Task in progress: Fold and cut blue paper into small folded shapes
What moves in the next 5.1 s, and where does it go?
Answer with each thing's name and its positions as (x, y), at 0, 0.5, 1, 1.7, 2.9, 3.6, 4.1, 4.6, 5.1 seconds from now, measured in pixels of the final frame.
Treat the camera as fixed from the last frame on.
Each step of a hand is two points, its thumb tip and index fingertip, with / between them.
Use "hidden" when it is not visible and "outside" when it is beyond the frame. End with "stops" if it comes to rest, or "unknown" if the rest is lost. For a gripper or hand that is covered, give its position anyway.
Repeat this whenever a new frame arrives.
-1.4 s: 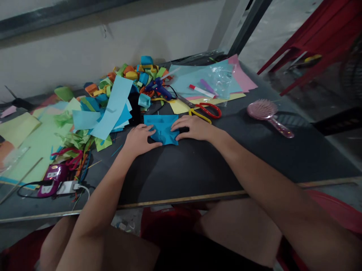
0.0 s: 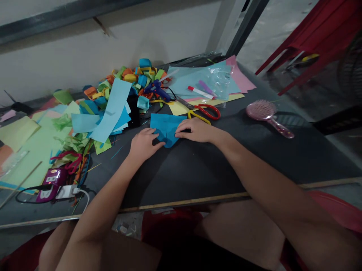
left hand: (165, 143)/(160, 136) (164, 143)/(167, 140) (161, 147)/(169, 144) (158, 142)/(170, 142) (158, 145)/(170, 144) (164, 142)/(171, 137) (173, 147)/(175, 137) (176, 150)/(176, 138) (177, 153)/(177, 142)
right hand: (174, 136)/(174, 139) (170, 132)/(170, 133) (170, 133)/(170, 133) (171, 132)/(170, 133) (181, 133)/(182, 126) (179, 131)/(172, 133) (174, 134)/(169, 128) stops

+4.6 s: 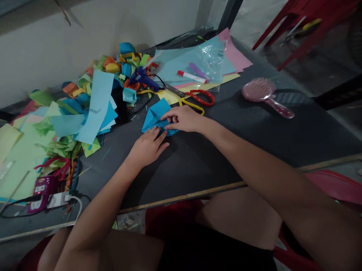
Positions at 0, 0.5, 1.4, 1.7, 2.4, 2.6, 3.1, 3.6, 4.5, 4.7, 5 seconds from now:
left hand: (168, 145)/(167, 132) (169, 148)/(168, 136) (159, 138)/(153, 119) (155, 140)/(158, 142) (159, 128)/(159, 128) (158, 128)/(159, 127) (157, 127)/(158, 125) (163, 142)/(164, 137) (169, 145)/(166, 135) stops

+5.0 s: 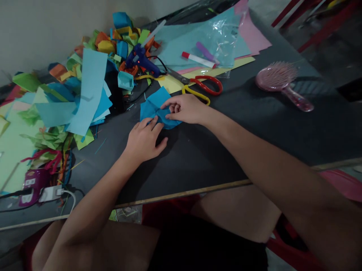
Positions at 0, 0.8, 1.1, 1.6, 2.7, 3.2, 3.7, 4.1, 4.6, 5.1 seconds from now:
blue folded paper: (158, 110) (157, 109) (157, 108) (157, 108) (155, 112) (151, 109) (148, 115) (148, 115) (149, 117) (149, 118)
left hand: (166, 139)/(163, 126) (165, 139)/(164, 125) (163, 137)/(163, 126) (166, 141)/(162, 120) (129, 121)/(128, 101) (139, 130)/(148, 125) (149, 135)/(148, 123) (150, 132)/(148, 118) (146, 128)/(144, 121) (149, 130)/(145, 125)
right hand: (166, 119)/(161, 111) (164, 122)/(160, 112) (166, 127)/(159, 113) (169, 129)/(160, 114) (164, 129)/(160, 114) (166, 123)/(159, 130) (155, 129)/(150, 123) (155, 128)/(150, 123) (161, 126)/(154, 113) (158, 131)/(152, 116)

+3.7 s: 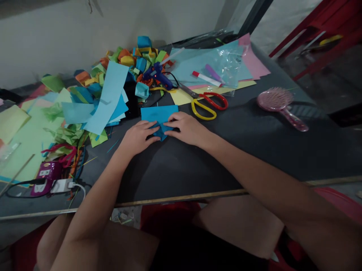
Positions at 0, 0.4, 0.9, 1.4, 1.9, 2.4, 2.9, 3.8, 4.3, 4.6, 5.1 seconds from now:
left hand: (159, 139)/(159, 127) (161, 136)/(159, 124) (158, 132)/(156, 125) (161, 134)/(156, 130) (159, 133)/(158, 130) (164, 137)/(161, 131) (165, 138)/(160, 130) (164, 137)/(162, 128) (168, 138)/(163, 134) (170, 147)/(167, 139) (162, 138)/(153, 143)
right hand: (165, 133)/(161, 128) (165, 133)/(161, 127) (171, 131)/(165, 119) (168, 135)/(164, 121) (169, 134)/(165, 125) (170, 133)/(164, 127) stops

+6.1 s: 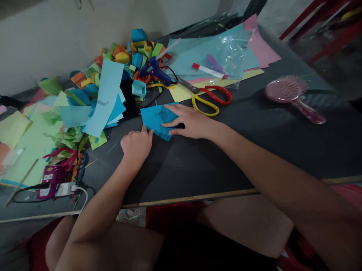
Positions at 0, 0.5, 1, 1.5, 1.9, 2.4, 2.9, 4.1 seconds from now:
left hand: (150, 131)/(144, 126) (165, 137)/(165, 138) (165, 139)/(164, 134) (162, 137)/(161, 128) (163, 137)/(160, 127) (161, 134)/(159, 125) (161, 133)/(157, 124) (159, 132)/(159, 127)
right hand: (170, 133)/(162, 127) (169, 134)/(162, 126) (169, 134)/(162, 125) (168, 130)/(162, 125) (167, 128)/(161, 125) (166, 135)/(159, 122) stops

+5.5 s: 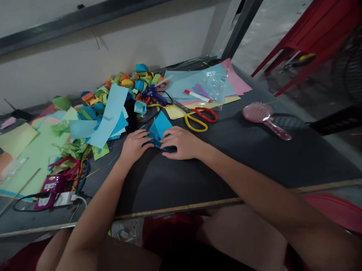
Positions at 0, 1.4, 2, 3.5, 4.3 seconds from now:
left hand: (153, 145)/(154, 140) (155, 144)/(158, 140) (155, 149)/(158, 141) (158, 153)/(160, 143) (159, 153)/(160, 144)
right hand: (163, 152)/(160, 150) (165, 141)/(165, 143) (163, 140)/(165, 142) (166, 139)/(164, 140) (161, 141)/(162, 131)

